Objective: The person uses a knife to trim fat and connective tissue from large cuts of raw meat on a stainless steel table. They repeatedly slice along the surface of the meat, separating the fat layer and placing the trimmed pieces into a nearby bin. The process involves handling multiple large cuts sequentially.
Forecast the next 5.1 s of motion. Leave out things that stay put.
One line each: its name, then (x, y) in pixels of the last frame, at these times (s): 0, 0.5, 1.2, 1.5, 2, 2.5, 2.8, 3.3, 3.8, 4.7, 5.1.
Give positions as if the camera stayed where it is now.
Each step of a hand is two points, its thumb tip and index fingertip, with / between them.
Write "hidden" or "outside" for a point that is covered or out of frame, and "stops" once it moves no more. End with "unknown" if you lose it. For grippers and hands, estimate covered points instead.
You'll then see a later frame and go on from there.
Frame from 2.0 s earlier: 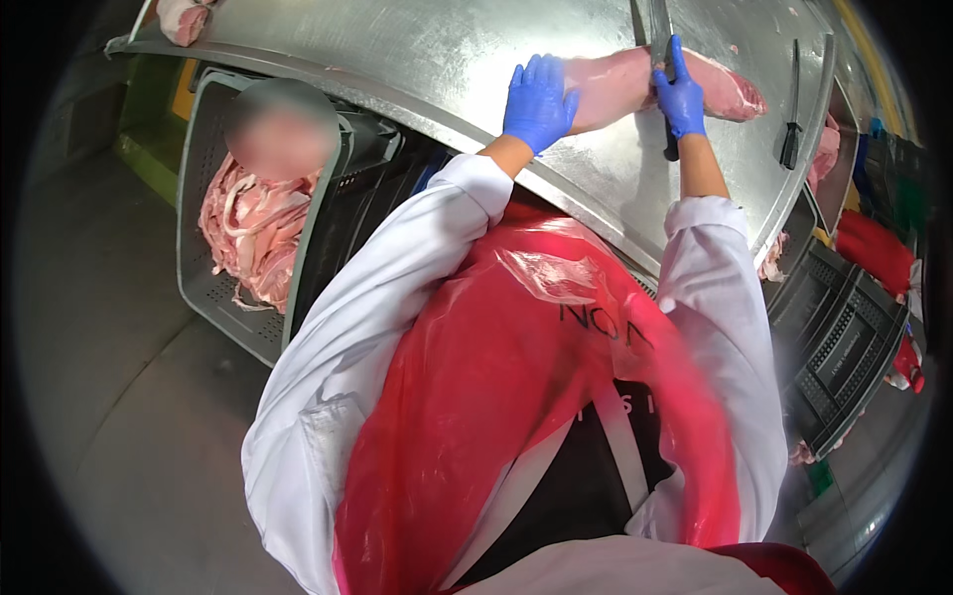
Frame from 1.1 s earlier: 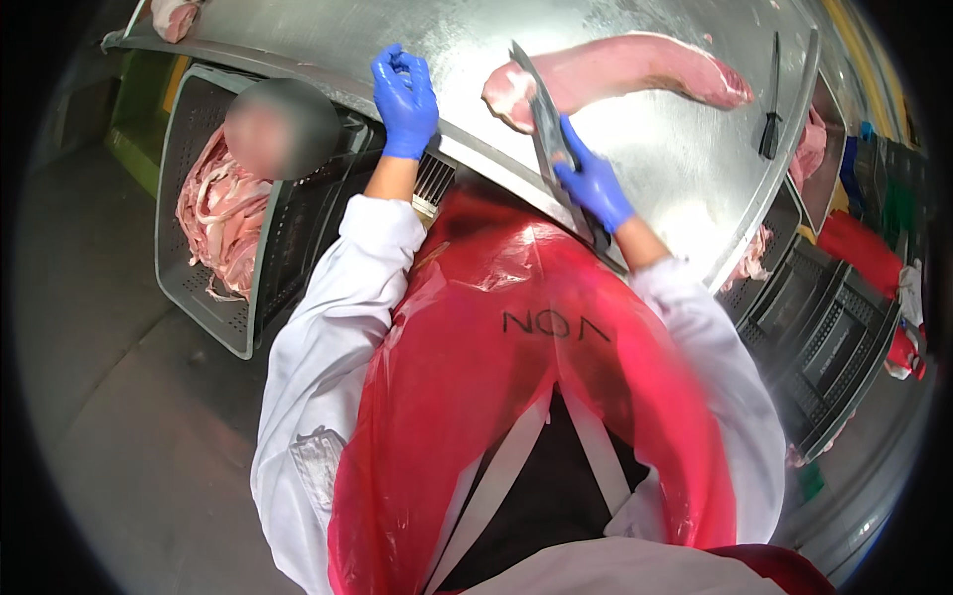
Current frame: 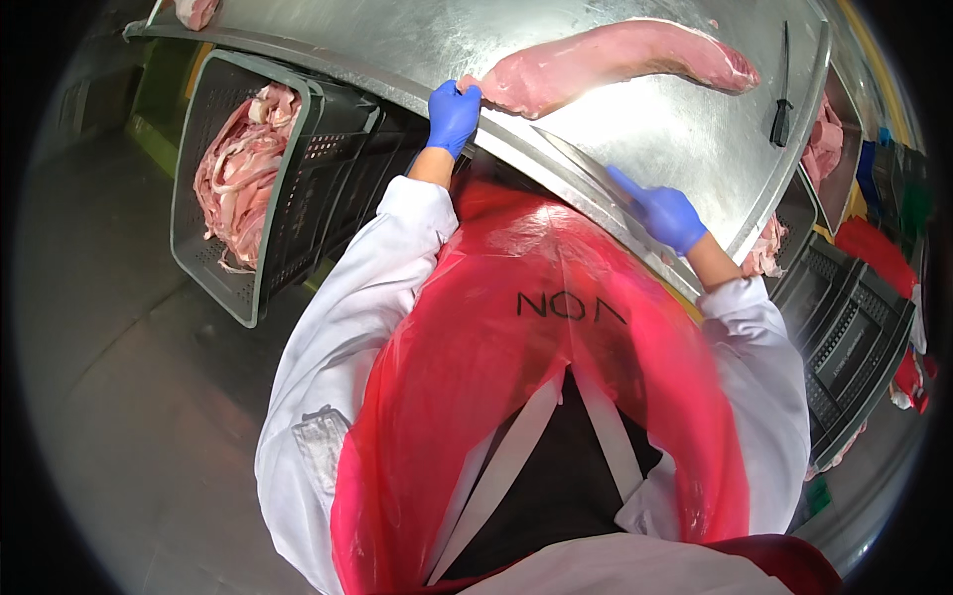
large black-handled knife: (610, 184) (580, 167) (705, 159) (712, 202) (734, 74) (720, 180) (738, 122) (691, 91) (691, 75) (679, 86) (653, 90)
curved lean pork loin: (614, 52) (623, 49) (623, 49) (639, 71) (638, 73) (632, 83) (637, 79) (626, 79) (621, 71) (605, 70) (601, 74)
small meat scrap: (468, 85) (427, 82) hidden hidden hidden hidden hidden hidden hidden hidden hidden
long flat strip of meat: hidden hidden hidden hidden hidden hidden hidden hidden hidden (693, 24) (683, 6)
left hand: (477, 89)/(476, 98) (429, 84)/(434, 85) (613, 13)/outside (691, 55)/(679, 48) (699, 52)/(690, 48) (694, 45)/(677, 43) (694, 51)/(681, 45) (707, 53)/(691, 53) (729, 29)/(722, 32) (694, 27)/(694, 36) outside
right hand: (633, 207)/(614, 168) (606, 190)/(582, 149) (688, 177)/(722, 157) (693, 213)/(729, 201) (728, 78)/(751, 72) (711, 194)/(734, 172) (726, 123)/(758, 122) (693, 87)/(712, 78) (695, 65)/(716, 58) (682, 83)/(698, 72) (654, 104)/(666, 79)

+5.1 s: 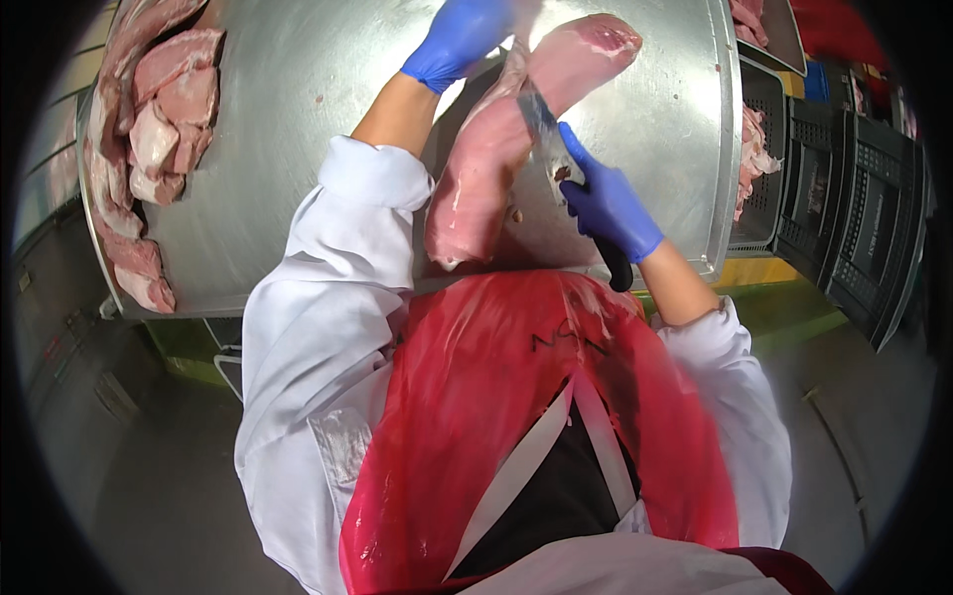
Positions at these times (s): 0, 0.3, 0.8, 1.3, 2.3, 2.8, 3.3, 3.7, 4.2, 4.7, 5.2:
large black-handled knife: (557, 161) (528, 181) (498, 225) (436, 274) (543, 162) (611, 258) (715, 237) (718, 253) (687, 192) (590, 170) (544, 154)
curved lean pork loin: (503, 126) (498, 131) (491, 156) (491, 153) (534, 116) (558, 90) (583, 63) (598, 115) hidden hidden hidden
long flat strip of meat: (521, 33) (483, 82) (399, 315) (265, 412) hidden hidden hidden hidden hidden hidden hidden
tapered half of pork loin: hidden hidden hidden hidden (455, 175) (397, 160) hidden hidden hidden hidden hidden
left hand: (511, 10)/(520, 12) (453, 22)/(476, 21) (253, 289)/(219, 252) (231, 532)/(229, 529) (481, 184)/(452, 146) (391, 140)/(398, 121) (596, 91)/(561, 33) (607, 107)/(593, 71) (638, 18)/outside (168, 134)/(140, 157) (109, 72)/(106, 88)
right hand: (566, 183)/(562, 129) (547, 207)/(538, 152) (514, 246)/(494, 198) (449, 281)/(414, 246) (555, 174)/(541, 130) (620, 287)/(627, 247) (705, 267)/(728, 233) (705, 278)/(733, 253) (687, 221)/(700, 185) (603, 213)/(611, 165) (554, 192)/(555, 137)

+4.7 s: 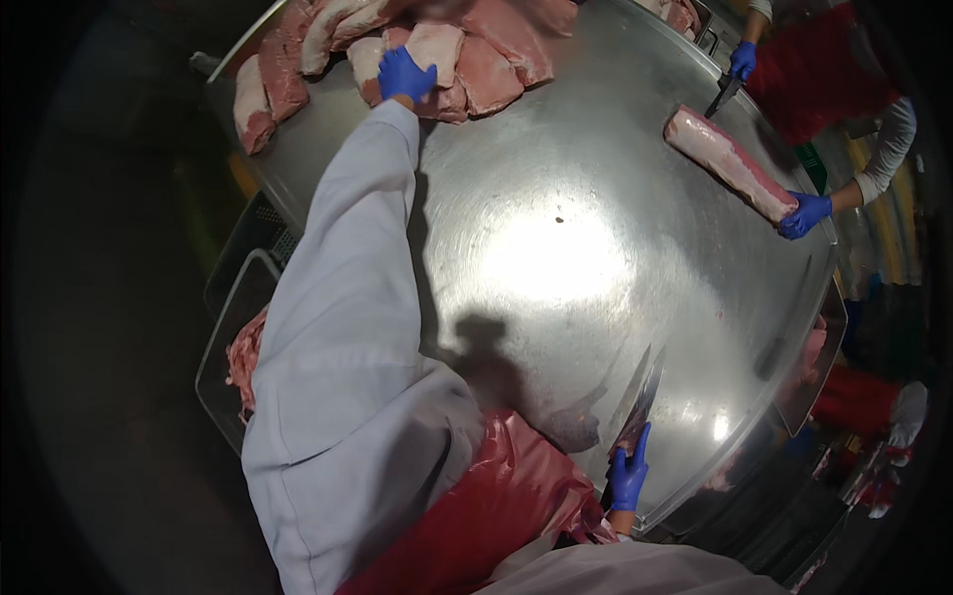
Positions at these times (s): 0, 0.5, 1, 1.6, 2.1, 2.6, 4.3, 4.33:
large black-handled knife: (636, 419) (629, 393) (611, 415) (626, 437) (680, 475) (660, 505) (644, 373) (648, 378)
thick marbled pork loin: hidden hidden (357, 39) (443, 222) (563, 330) (586, 316) (605, 361) (611, 364)
left hand: (436, 69)/(401, 46) outside (342, 48)/(340, 43) (540, 267)/(531, 255) (560, 288)/(522, 260) (642, 273)/(635, 243) (688, 336)/(709, 292) (674, 345)/(699, 304)
right hand: (621, 450)/(650, 426) (616, 420)/(645, 390) (602, 445)/(629, 420) (618, 459)/(643, 437) (663, 489)/(692, 477) (638, 521)/(666, 511) (654, 361)/(676, 345) (659, 359)/(682, 346)

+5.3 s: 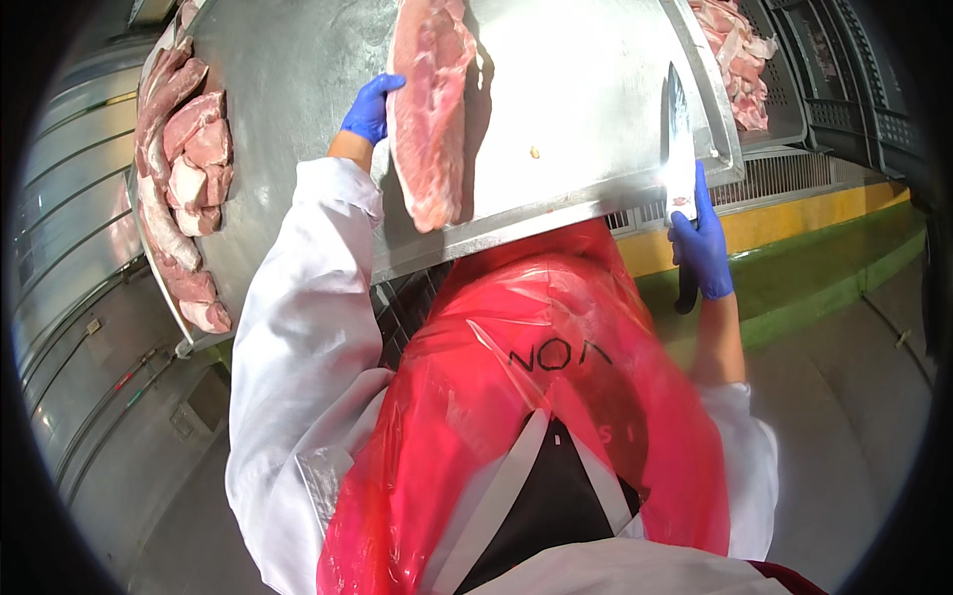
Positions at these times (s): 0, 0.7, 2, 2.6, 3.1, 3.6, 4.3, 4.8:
large black-handled knife: (681, 186) (645, 90) (492, 50) (436, 1) (420, 10) (443, 4) (431, 77) (481, 156)
thin ragged meat trimming: hidden hidden (371, 28) (391, 4) (378, 11) (351, 53) (390, 141) (381, 142)
left hand: (409, 80)/(419, 72) (371, 22)/(368, 26) (352, 18)/(354, 19) (388, 8)/(376, 18) (375, 12)/(370, 18) (357, 46)/(342, 44) (401, 143)/(387, 120) (388, 147)/(387, 139)
right hand: (678, 218)/(697, 165) (652, 119)/(655, 66) (486, 42)/(474, 20) outside (422, 16)/outside (447, 15)/outside (425, 81)/(407, 45) (474, 161)/(445, 128)

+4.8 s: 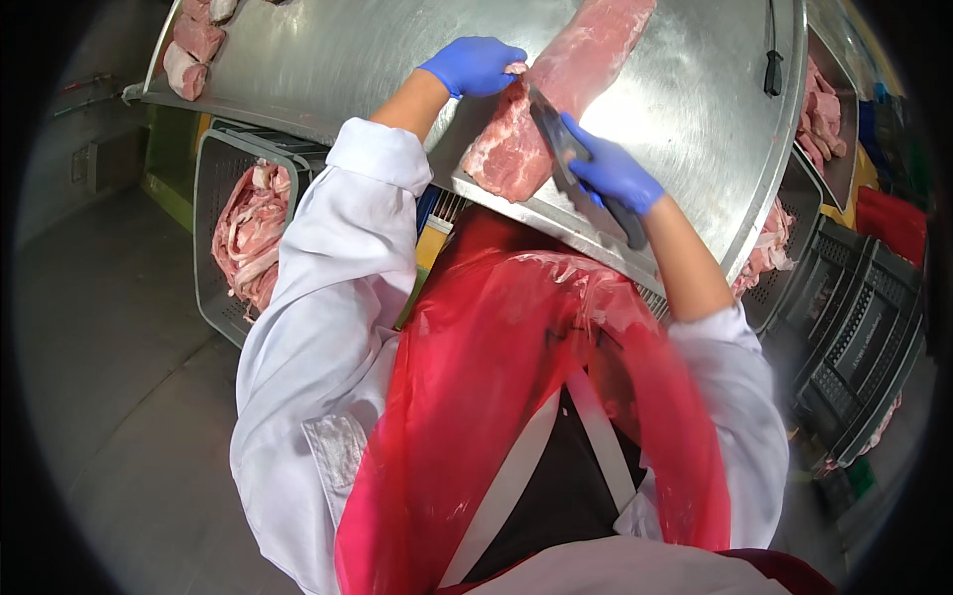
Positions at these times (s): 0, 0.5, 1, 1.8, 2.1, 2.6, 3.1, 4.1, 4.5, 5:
large black-handled knife: (569, 152) (535, 148) (525, 218) (611, 21) (633, 23) (676, 120) (592, 98) (585, 91) (593, 109) (624, 152)
thick marbled pork loin: (563, 86) (563, 86) (563, 86) (539, 88) (558, 80) (593, 94) (578, 74) stops
thin ragged meat trimming: (517, 68) (515, 77) (393, 97) (247, 317) hidden hidden hidden hidden hidden hidden
short pink meat trimming: hidden hidden hidden hidden hidden hidden hidden (555, 72) (543, 80) (522, 87)
left hand: (520, 77)/(519, 71) (508, 76)/(506, 80) (373, 84)/(387, 62) (244, 316)/(228, 302) (514, 152)/(509, 102) (562, 100)/(546, 58) (476, 100)/(453, 73) (552, 78)/(550, 86) (547, 73)/(545, 81) (515, 75)/(509, 73)
right hand: (564, 151)/(563, 107) (542, 164)/(534, 117) (526, 222)/(513, 175) (581, 12)/outside outside (664, 126)/(695, 98) (597, 108)/(587, 68) (581, 99)/(581, 60) (606, 125)/(590, 92) (641, 174)/(606, 142)

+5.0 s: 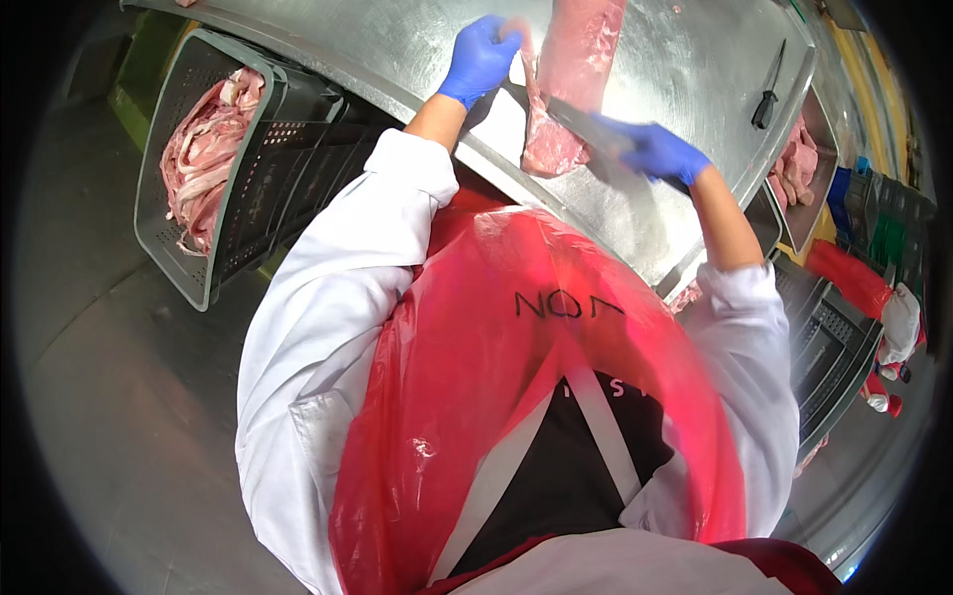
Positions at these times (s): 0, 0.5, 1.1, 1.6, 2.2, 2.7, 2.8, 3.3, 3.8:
large black-handled knife: (608, 137) (547, 165) (656, 197) (669, 282) (685, 284) (672, 273) (677, 241) (653, 154) (630, 132)
thick marbled pork loin: (576, 59) (576, 59) (576, 59) (570, 13) hidden hidden hidden hidden hidden
short pink meat trimming: (526, 52) (455, 63) hidden hidden hidden hidden hidden hidden hidden
fat-covered pork loin: hidden hidden hidden hidden (577, 68) (574, 51) (579, 51) (573, 47) (598, 58)
left hand: (523, 38)/(517, 36) (426, 60)/(429, 41) (466, 43)/(418, 5) (552, 3)/(545, 8) (632, 164)/(647, 153) (665, 123)/(652, 98) (668, 118)/(654, 95) (683, 120)/(672, 101) (699, 122)/(692, 107)
right hand: (620, 160)/(591, 124) (575, 188)/(547, 150) (650, 211)/(665, 174) (645, 299)/(671, 274) (671, 293)/(699, 274) (659, 278)/(687, 258) (669, 240)/(693, 221) (650, 162)/(672, 136) (619, 136)/(624, 121)

